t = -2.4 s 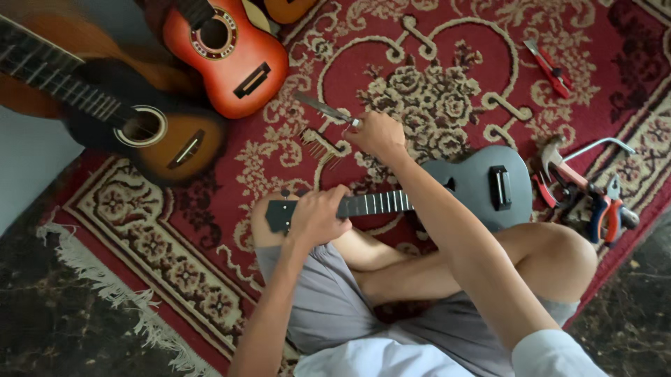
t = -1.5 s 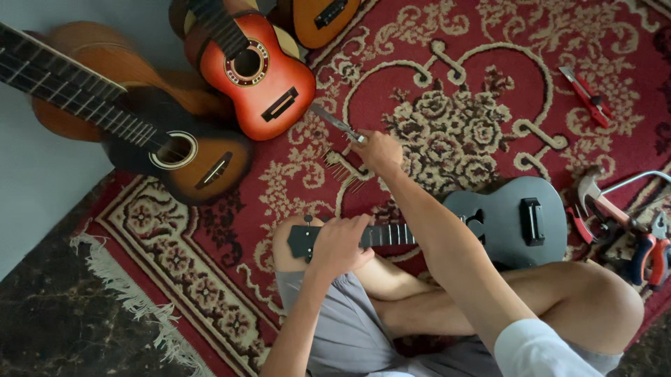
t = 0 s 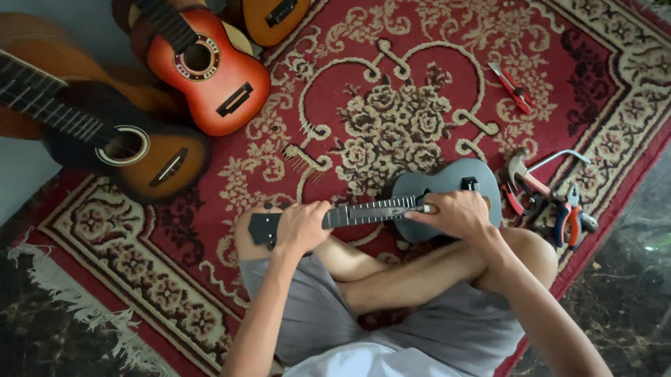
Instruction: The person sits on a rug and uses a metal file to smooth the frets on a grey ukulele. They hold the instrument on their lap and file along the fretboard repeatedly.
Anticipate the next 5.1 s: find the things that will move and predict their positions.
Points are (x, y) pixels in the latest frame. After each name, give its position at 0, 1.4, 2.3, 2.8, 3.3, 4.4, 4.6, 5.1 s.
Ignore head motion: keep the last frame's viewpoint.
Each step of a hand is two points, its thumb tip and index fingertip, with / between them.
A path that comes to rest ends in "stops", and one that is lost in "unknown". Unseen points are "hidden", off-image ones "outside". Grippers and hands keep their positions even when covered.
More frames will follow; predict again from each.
right hand: (410, 217)/(437, 210) (408, 217)/(432, 210) (406, 209)/(435, 203) (405, 206)/(432, 197) (404, 211)/(432, 204) (407, 213)/(434, 207) (408, 215)/(434, 209) (407, 221)/(431, 214)

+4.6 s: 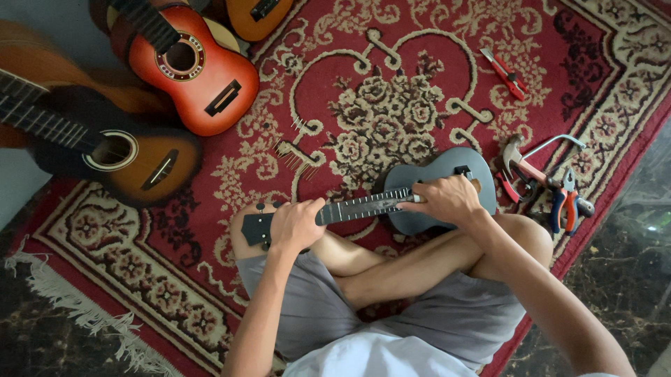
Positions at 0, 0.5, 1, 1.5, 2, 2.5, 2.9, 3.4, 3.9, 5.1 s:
left hand: (327, 226)/(317, 216) (326, 223)/(317, 216) (324, 222)/(317, 215) (322, 221)/(318, 216) (324, 225)/(319, 213) (317, 228)/(305, 216) (314, 225)/(305, 217) stops
right hand: (402, 207)/(428, 199) (402, 213)/(425, 205) (405, 216)/(430, 208) (403, 219)/(424, 208) (405, 217)/(428, 211) (404, 220)/(427, 213) (403, 221)/(424, 211) (404, 218)/(425, 209) stops

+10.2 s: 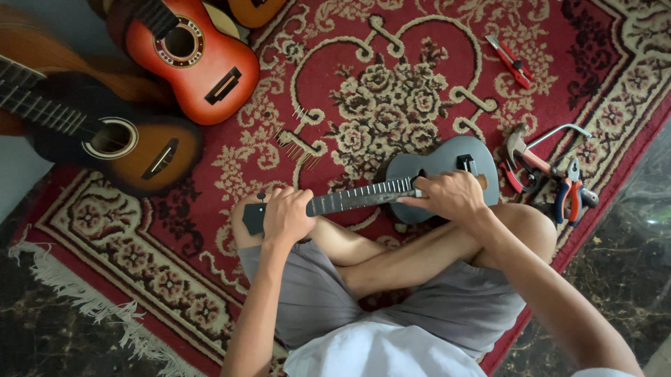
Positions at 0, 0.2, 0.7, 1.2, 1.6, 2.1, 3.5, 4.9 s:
metal file: (390, 197) (389, 196) (376, 189) (331, 198) (326, 202) (323, 202) (292, 113) (354, 125)
right hand: (405, 200)/(429, 192) (404, 199)/(427, 190) (388, 208)/(406, 190) (344, 215)/(356, 195) (340, 214)/(352, 197) (339, 210)/(351, 197) (301, 126)/(311, 121) (361, 136)/(388, 138)

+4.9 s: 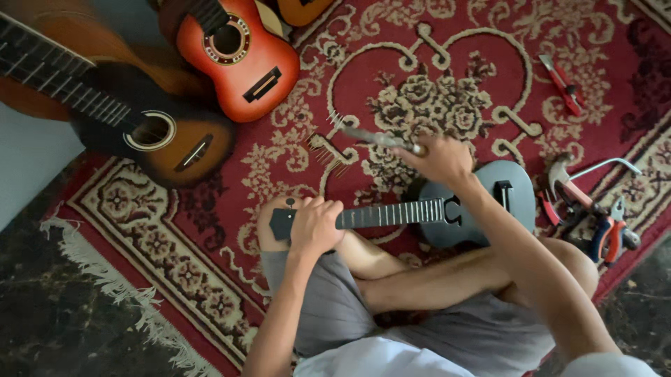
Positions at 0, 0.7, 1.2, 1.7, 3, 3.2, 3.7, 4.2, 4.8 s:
metal file: (390, 141) (430, 210) (432, 215) (432, 217) (423, 216) stops
left hand: (339, 222)/(334, 220) (339, 224)/(335, 219) (345, 231)/(334, 221) (366, 232)/(362, 202) (356, 223)/(352, 213) stops
right hand: (397, 154)/(424, 158) (443, 222)/(471, 217) (446, 225)/(472, 220) (447, 227)/(471, 220) (436, 222)/(465, 217) (435, 222)/(466, 216) (436, 224)/(465, 220) (438, 228)/(463, 221) (435, 224)/(461, 216)

